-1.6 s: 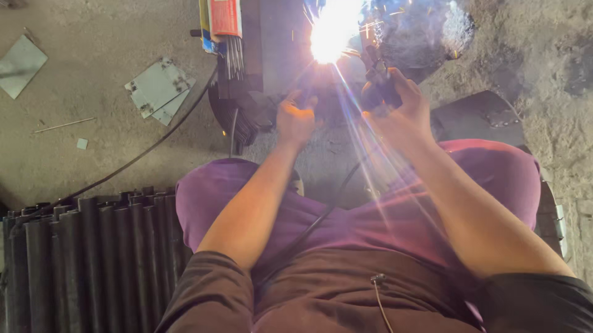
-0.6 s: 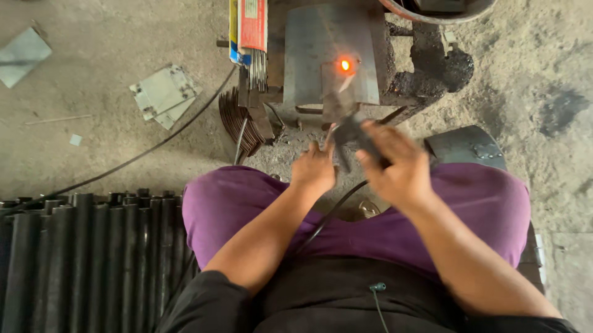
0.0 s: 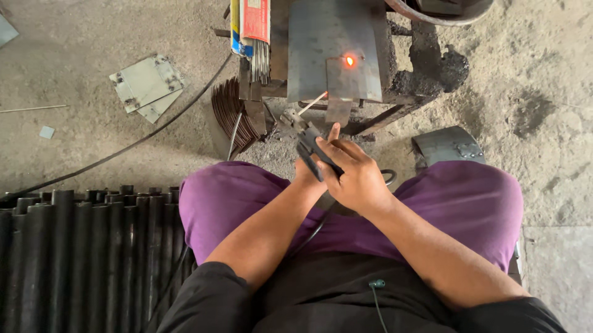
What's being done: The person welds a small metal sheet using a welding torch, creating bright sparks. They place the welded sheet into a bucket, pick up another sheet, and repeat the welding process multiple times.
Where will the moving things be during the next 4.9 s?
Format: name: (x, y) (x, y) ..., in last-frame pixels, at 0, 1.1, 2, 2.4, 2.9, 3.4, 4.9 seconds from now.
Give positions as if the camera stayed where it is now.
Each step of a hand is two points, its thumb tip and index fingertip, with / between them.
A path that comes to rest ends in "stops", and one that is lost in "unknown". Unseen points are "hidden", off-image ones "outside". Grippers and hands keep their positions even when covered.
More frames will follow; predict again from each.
black welding electrode holder: (313, 146) (311, 143) (321, 137) (313, 137) (315, 137) (316, 135) (406, 114)
left hand: (344, 160)/(337, 129) (321, 147)/(328, 136) (338, 144)/(338, 126) (342, 147)/(340, 127) (319, 134)/(329, 121) (338, 156)/(340, 122) (320, 170)/(320, 124)
right hand: (322, 164)/(319, 140) (318, 158)/(314, 135) (322, 154)/(320, 129) (321, 155)/(319, 131) (319, 155)/(319, 130) (323, 154)/(320, 129) (383, 135)/(409, 104)

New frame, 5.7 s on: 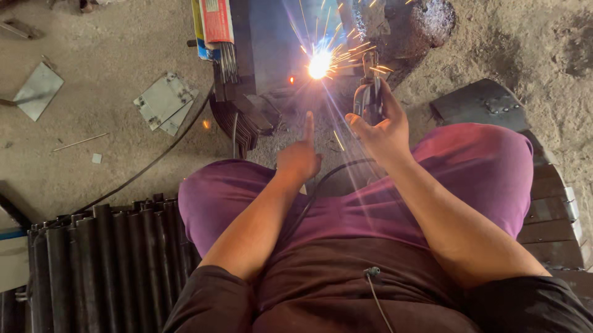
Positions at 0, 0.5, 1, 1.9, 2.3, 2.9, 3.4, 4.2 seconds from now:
black welding electrode holder: (372, 93) (368, 96) (369, 91) (365, 95) (371, 64) (268, 90) stops
left hand: (321, 157)/(304, 113) (314, 158)/(302, 115) (321, 154)/(309, 134) (317, 148)/(305, 111) (328, 147)/(318, 130) (330, 162)/(320, 149) (330, 161)/(323, 151) (320, 133)/(319, 134)
right hand: (350, 116)/(363, 84) (350, 119)/(361, 89) (348, 117)/(361, 96) (349, 119)/(356, 95) (359, 103)/(370, 65) (282, 111)/(275, 89) (281, 112)/(271, 90) (281, 114)/(269, 94)

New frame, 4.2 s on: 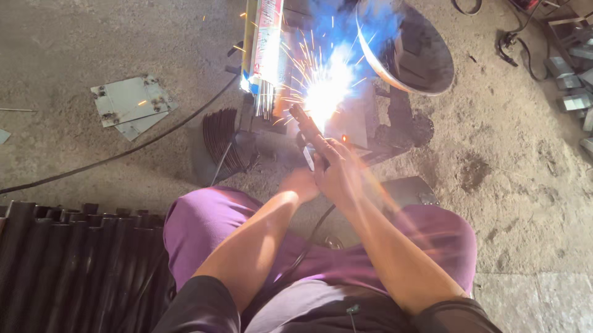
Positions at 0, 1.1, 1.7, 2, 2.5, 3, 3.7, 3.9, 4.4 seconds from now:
left hand: (323, 180)/(314, 180) (327, 185)/(317, 165) (325, 185)/(319, 158) (335, 181)/(331, 173) (327, 186)/(326, 181) (329, 179)/(324, 182) (329, 173)/(318, 181) (327, 183)/(320, 181) (325, 186)/(320, 178)
right hand: (318, 156)/(314, 136) (317, 156)/(316, 136) (319, 156)/(319, 135) (318, 162)/(319, 142) (321, 159)/(322, 140) (321, 160)/(322, 140) (323, 158)/(325, 142) (322, 157)/(323, 138) (320, 157)/(321, 138)

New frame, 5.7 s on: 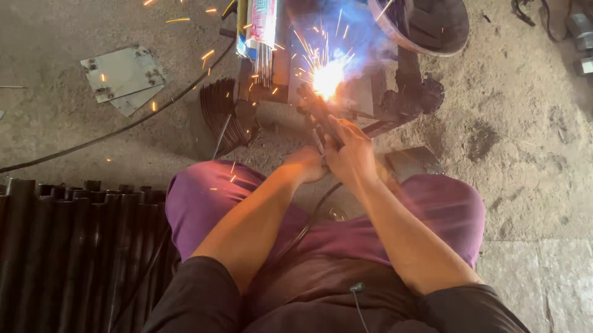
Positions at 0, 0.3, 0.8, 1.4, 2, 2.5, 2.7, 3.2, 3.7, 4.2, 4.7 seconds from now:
black welding electrode holder: (321, 115) (319, 113) (434, 116) (400, 110) (403, 117) (386, 130) (383, 130) (382, 130) (379, 128) stops
left hand: (331, 166)/(326, 157) (331, 169)/(322, 160) (320, 141)/(313, 145) (309, 138)/(297, 143) (307, 135)/(294, 141) (302, 134)/(289, 137) stops
right hand: (329, 137)/(331, 115) (327, 136)/(331, 114) (435, 105)/(442, 99) (384, 124)/(407, 106) (393, 134)/(410, 116) (373, 144)/(386, 121) (372, 144)/(386, 122) (371, 143)/(385, 122) (367, 144)/(385, 121) stops

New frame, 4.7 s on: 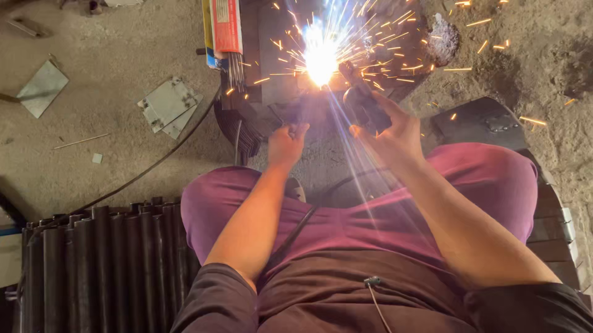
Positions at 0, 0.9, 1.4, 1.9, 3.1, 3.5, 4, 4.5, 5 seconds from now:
black welding electrode holder: (366, 102) (361, 104) (419, 69) (376, 78) (366, 79) stops
curved metal sheet with bracket: (306, 52) (306, 52) (306, 52) (299, 68) (320, 65) stops
left hand: (307, 126)/(298, 134) (303, 125)/(300, 132) (289, 118)/(310, 123) (247, 109)/(263, 123) (258, 123)/(261, 118) (259, 119)/(263, 116) stops
right hand: (355, 127)/(371, 92) (350, 129)/(366, 95) (444, 64)/(409, 70) (370, 108)/(381, 73) (366, 96)/(372, 83) (360, 97)/(369, 73) (359, 100)/(370, 79) (359, 100)/(370, 77) (355, 101)/(365, 75)

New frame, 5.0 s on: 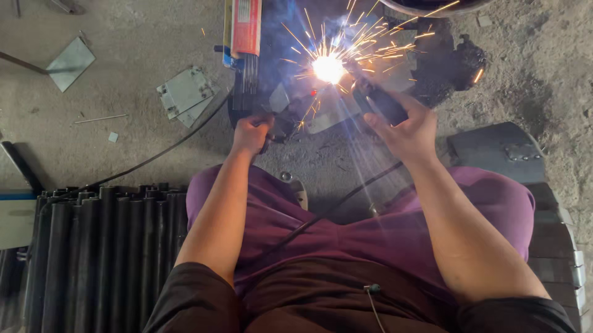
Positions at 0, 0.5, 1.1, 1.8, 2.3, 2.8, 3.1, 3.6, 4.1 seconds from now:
black welding electrode holder: (377, 94) (378, 95) (376, 95) (435, 86) (567, 201) (547, 213) (560, 214) hidden hidden
curved metal sheet with bracket: (335, 78) (336, 77) (336, 77) (340, 79) (340, 79) (348, 86) (361, 89) (473, 134) outside
left hand: (272, 121)/(273, 119) (271, 121)/(272, 119) (269, 121)/(272, 117) (310, 167)/(308, 166) (312, 191)/(314, 188) (277, 109)/(283, 116) (292, 95)/(298, 104) (361, 44)/(374, 51) (372, 78)/(376, 101)
right hand: (366, 116)/(380, 89) (367, 116)/(381, 88) (367, 119)/(383, 91) (456, 81)/(442, 78) outside/(553, 193) (556, 220)/(544, 225) (588, 193)/(580, 196) (504, 150)/(466, 146) outside

